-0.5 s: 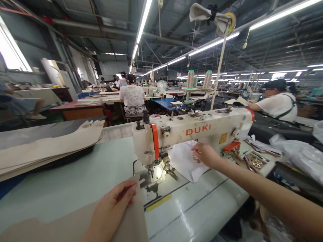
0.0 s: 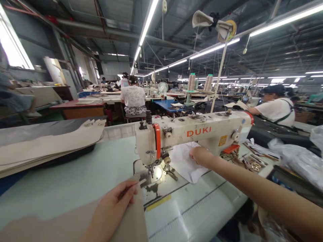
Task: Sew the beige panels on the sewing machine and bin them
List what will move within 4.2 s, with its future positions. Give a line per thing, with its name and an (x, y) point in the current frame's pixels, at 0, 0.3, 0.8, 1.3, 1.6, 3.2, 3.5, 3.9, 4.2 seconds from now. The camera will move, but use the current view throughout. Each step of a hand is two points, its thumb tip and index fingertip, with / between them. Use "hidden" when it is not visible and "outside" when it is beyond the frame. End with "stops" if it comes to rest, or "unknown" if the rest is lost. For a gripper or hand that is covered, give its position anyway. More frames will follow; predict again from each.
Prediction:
small beige strap tab: (142, 182) (141, 183) (141, 183) (142, 192) (144, 198) (144, 195) (143, 196) (138, 199) (135, 197)
small gold ring: hidden hidden hidden (175, 181) (148, 194) (147, 189) (148, 193) (141, 198) (139, 196)
left hand: (136, 186)/(137, 187) (135, 187)/(137, 189) (134, 188)/(138, 189) (138, 195)/(143, 197) (140, 199)/(144, 202) unknown
right hand: (191, 161)/(191, 157) (191, 160)/(191, 155) (194, 159)/(194, 160) (178, 179)/(176, 182) (148, 202)/(147, 200) (149, 196)/(149, 188) (146, 195)/(147, 191) (140, 199)/(144, 194) (139, 199)/(142, 194)

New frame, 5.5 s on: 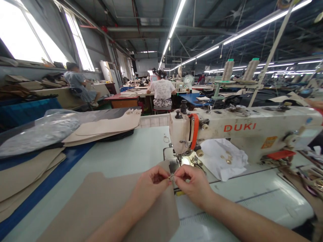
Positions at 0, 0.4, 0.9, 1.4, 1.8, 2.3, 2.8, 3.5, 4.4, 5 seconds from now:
beige panel: (115, 205) (115, 205) (115, 205) (115, 205) (115, 205) (113, 220) (109, 229) (111, 229) (116, 220) (118, 215)
small gold ring: (172, 177) (172, 177) (171, 177) (172, 177) (172, 178) (170, 175) (161, 179) hidden hidden hidden
left hand: (171, 181)/(167, 181) (173, 180)/(167, 178) (170, 178)/(166, 179) (170, 180)/(170, 182) (166, 183)/(170, 172) (158, 183)/(162, 175) (157, 187)/(159, 173) (164, 177)/(168, 182) stops
right hand: (176, 179)/(177, 182) (176, 180)/(176, 183) (173, 179)/(174, 179) (174, 181)/(174, 182) (179, 182)/(177, 185) (180, 179)/(179, 181) (169, 178)/(170, 181) (169, 176)/(171, 180) (173, 189)/(173, 188) (172, 188)/(172, 190)

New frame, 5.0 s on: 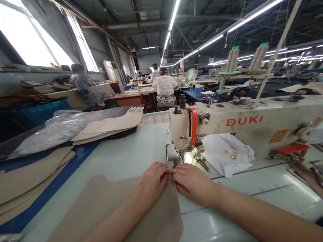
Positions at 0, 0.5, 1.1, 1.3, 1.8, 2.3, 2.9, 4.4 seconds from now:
right hand: (174, 184)/(174, 185) (173, 192)/(173, 192) (173, 191)/(173, 192) (173, 192)/(174, 192) (174, 192)/(174, 192) (173, 190)/(173, 189) (173, 184)/(173, 182) (174, 186)/(174, 185)

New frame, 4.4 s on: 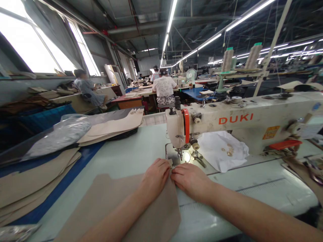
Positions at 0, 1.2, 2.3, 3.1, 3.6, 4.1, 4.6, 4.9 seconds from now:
beige panel: (124, 206) (125, 202) (127, 197) (126, 200) (123, 202) stops

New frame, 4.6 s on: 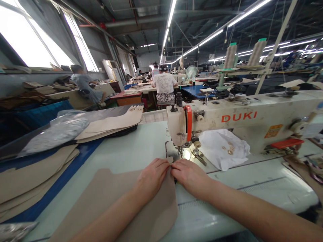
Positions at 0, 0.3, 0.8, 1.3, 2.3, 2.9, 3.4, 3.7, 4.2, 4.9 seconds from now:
beige panel: (123, 202) (122, 201) (123, 200) (121, 200) (143, 178) (144, 179) (142, 183) (142, 183) (143, 182) (145, 179)
small beige strap tab: (171, 165) (171, 165) (173, 166) (171, 165) (181, 154) (182, 154) (181, 157) (181, 157) (181, 158) (180, 155)
left hand: (167, 168)/(172, 168) (169, 168)/(171, 170) (170, 167)/(171, 170) (168, 168)/(172, 170) (181, 156)/(182, 159) (181, 156)/(183, 158) (179, 156)/(182, 157) (179, 158)/(182, 158) (177, 160)/(182, 160) (178, 157)/(182, 157)
right hand: (173, 176)/(173, 177) (172, 176)/(173, 177) (173, 179)/(175, 180) (173, 177)/(173, 177) (185, 165)/(184, 165) (184, 165)/(183, 165) (184, 170)/(183, 170) (184, 170)/(182, 170) (184, 168)/(184, 170) (183, 167)/(183, 167)

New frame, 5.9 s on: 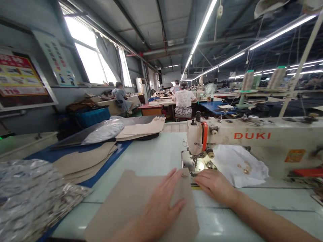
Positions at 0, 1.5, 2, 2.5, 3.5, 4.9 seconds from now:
beige panel: (144, 205) (140, 130) stops
beige panel: (83, 159) (83, 159) (73, 162) (63, 134) (140, 204) (155, 199)
left hand: (181, 201)/(181, 173) (130, 137)/(125, 132) (104, 160)/(98, 163) (78, 135)/(81, 129) (198, 222)/(189, 204) unknown
right hand: (197, 181)/(195, 183) (198, 181)/(196, 186) (198, 180)/(198, 185) (199, 180)/(198, 185) (187, 189)/(181, 183) (189, 184)/(182, 182)

